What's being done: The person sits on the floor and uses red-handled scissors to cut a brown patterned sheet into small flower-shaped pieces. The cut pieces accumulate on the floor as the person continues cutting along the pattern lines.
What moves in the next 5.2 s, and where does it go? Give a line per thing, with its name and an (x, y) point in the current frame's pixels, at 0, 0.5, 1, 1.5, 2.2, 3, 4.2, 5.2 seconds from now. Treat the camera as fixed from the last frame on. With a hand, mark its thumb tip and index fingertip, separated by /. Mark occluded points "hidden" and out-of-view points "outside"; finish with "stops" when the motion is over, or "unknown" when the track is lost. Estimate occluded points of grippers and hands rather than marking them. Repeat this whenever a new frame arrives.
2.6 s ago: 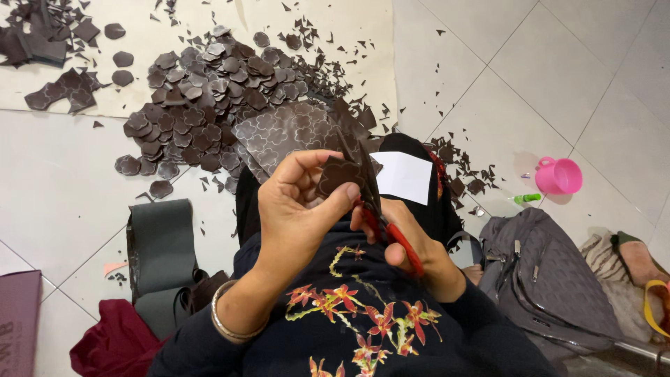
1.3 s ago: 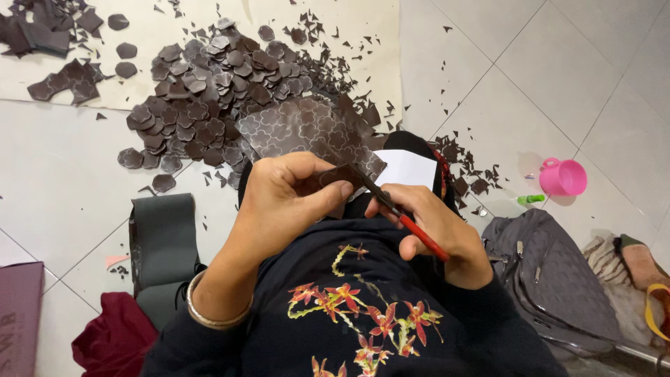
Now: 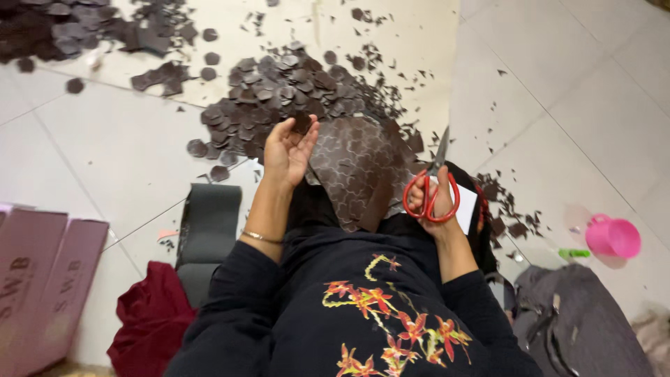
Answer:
red-handled scissors: (433, 182) (433, 181) (434, 179) (434, 179) (434, 183) (421, 177) (433, 174) (410, 174)
large brown patterned sheet: (353, 162) (353, 162) (353, 162) (353, 162) (353, 154) (346, 148) (355, 158) (345, 148)
small brown flower piece: (300, 124) (239, 133) (224, 139) hidden hidden hidden hidden hidden
brown patterned strip: (375, 205) (375, 205) (375, 205) (375, 205) (375, 205) (364, 157) (375, 191) (373, 185)
left hand: (290, 113)/(303, 110) (223, 125)/(231, 113) (208, 128)/(218, 116) (240, 131)/(234, 129) (374, 217)/(365, 164) (362, 169)/(353, 165) (357, 160)/(367, 169) (370, 182)/(375, 176)
right hand: (449, 160)/(421, 182) (445, 158)/(426, 178) (443, 159)/(427, 179) (438, 158)/(427, 178) (434, 163)/(425, 182) (399, 168)/(393, 174) (404, 168)/(409, 166) (382, 181)/(382, 180)

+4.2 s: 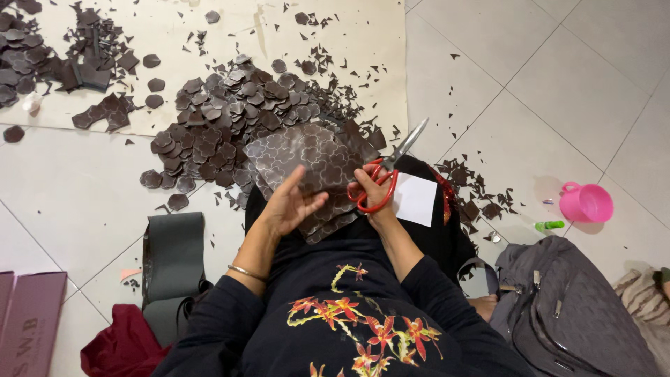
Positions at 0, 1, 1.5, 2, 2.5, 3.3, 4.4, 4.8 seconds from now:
red-handled scissors: (386, 170) (363, 174) (363, 172) (370, 170) (355, 172) (324, 190) (329, 192) (330, 192)
large brown patterned sheet: (304, 165) (307, 188) stops
brown patterned strip: (330, 196) (329, 190) (330, 182) (330, 174) (303, 152) (298, 126) (325, 142) (326, 142)
left hand: (304, 168)/(318, 175) (324, 187)/(329, 181) (315, 195)/(322, 175) (314, 187)/(318, 174) (293, 168)/(291, 164) (290, 148)/(290, 144) (311, 163)/(300, 154) (314, 165)/(302, 157)
right hand: (356, 168)/(362, 165) (336, 185)/(337, 183) (338, 180)/(336, 179) (346, 171)/(344, 175) (347, 173)/(327, 173) (334, 210)/(314, 207) (341, 209)/(313, 204) (342, 208)/(313, 204)

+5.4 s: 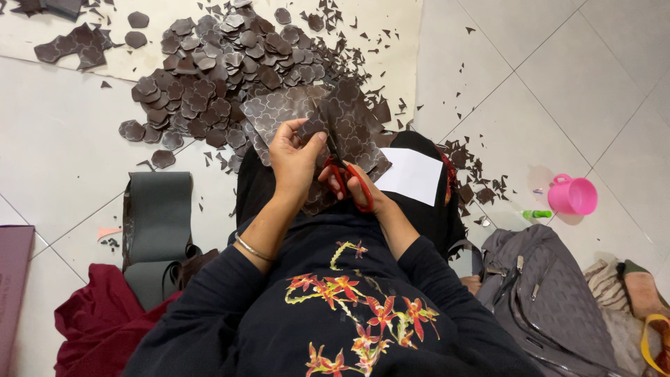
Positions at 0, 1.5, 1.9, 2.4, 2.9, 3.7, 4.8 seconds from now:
brown patterned strip: (337, 110) (337, 116) (340, 122) (343, 124) (342, 121) (345, 118) (362, 113)
left hand: (323, 134)/(312, 122) (316, 134)/(307, 119) (319, 137)/(310, 123) (318, 137)/(309, 121) (316, 136)/(309, 121) (317, 126)/(313, 116) (312, 126)/(304, 114)
right hand: (359, 183)/(323, 180) (357, 180)/(334, 185) (355, 185)/(329, 183) (357, 183)/(333, 184) (357, 181)/(338, 185) (354, 180)/(339, 184) (360, 172)/(328, 189)

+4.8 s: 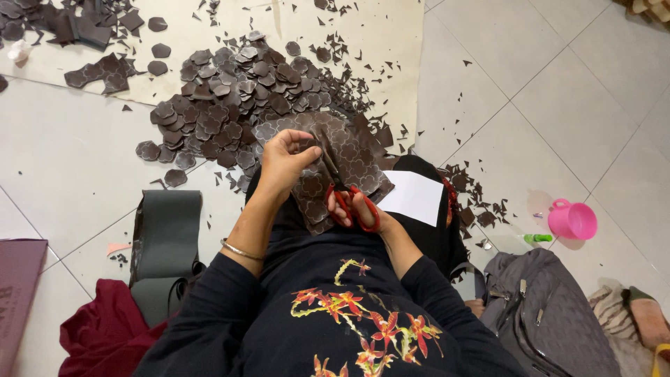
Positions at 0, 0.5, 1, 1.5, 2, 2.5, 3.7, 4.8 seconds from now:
red-handled scissors: (340, 185) (342, 186) (345, 180) (354, 192) (376, 224) (376, 227) (373, 219) (380, 217)
small brown flower piece: (306, 148) (307, 149) (307, 154) (312, 160) (323, 167) (332, 177) (333, 181) (331, 172)
left hand: (318, 149)/(311, 138) (321, 154)/(315, 142) (312, 151)/(310, 143) (322, 160)/(321, 146) (334, 173)/(327, 146) (346, 185)/(335, 154) (351, 186)/(326, 139) (340, 181)/(342, 173)
right hand: (364, 194)/(332, 209) (364, 188)/(344, 210) (361, 191)/(331, 201) (363, 219)/(335, 205) (386, 266)/(368, 242) (393, 271)/(362, 245) (395, 259)/(370, 243) (395, 256)/(361, 222)

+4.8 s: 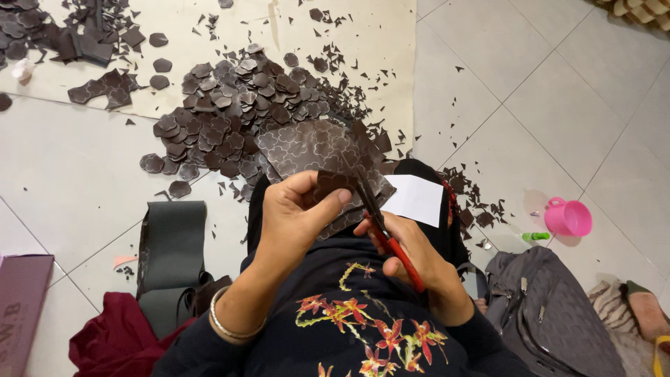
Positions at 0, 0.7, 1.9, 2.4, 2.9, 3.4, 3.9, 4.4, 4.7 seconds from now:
red-handled scissors: (382, 228) (378, 226) (376, 224) (379, 218) (409, 205) (393, 218) (384, 222) stops
small brown flower piece: (334, 186) (337, 189) (341, 186) (345, 187) (359, 208) (339, 186) (317, 163) (331, 185) (319, 161)
left hand: (343, 195)/(345, 187) (347, 197)/(344, 195) (350, 192)/(342, 200) (352, 193)/(343, 192) (365, 216)/(365, 210) (282, 186)/(282, 191) (317, 171)/(320, 166) (339, 192)/(341, 192) (323, 174)/(334, 163)
right hand: (398, 267)/(364, 232) (397, 268)/(361, 238) (395, 262)/(373, 246) (396, 256)/(372, 239) (376, 222)/(375, 216) (377, 238)/(369, 238) (370, 243)/(363, 241) (371, 243)/(362, 236) (372, 242)/(362, 235)

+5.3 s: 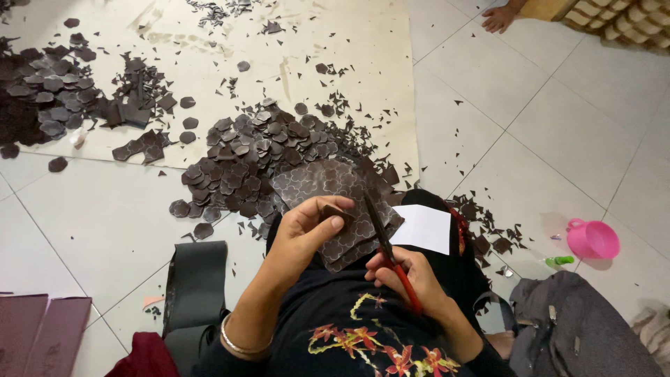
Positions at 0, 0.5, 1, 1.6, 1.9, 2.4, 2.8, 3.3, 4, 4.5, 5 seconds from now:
red-handled scissors: (388, 258) (390, 256) (404, 256) (395, 257) (396, 256) (393, 260) (393, 260) (397, 262) (410, 243) (395, 246) (385, 151)
small brown flower piece: (336, 216) (225, 174) (232, 275) (358, 216) (364, 219) (365, 224) (367, 224) (367, 225) hidden hidden hidden
left hand: (338, 221)/(344, 216) (227, 176)/(225, 165) (240, 259)/(239, 250) (359, 217)/(360, 216) (367, 221)/(367, 219) (369, 225)/(367, 224) (370, 225)/(370, 224) (371, 226)/(370, 226) (314, 207)/(313, 206) (294, 190)/(278, 175) (507, 301)/(495, 283)
right hand: (377, 272)/(371, 268) (378, 270)/(373, 266) (390, 271)/(381, 261) (389, 278)/(372, 264) (394, 280)/(375, 265) (396, 284)/(379, 276) (404, 283)/(387, 282) (410, 282)/(397, 286) (411, 241)/(395, 265) (390, 242)/(381, 262) (376, 152)/(394, 161)

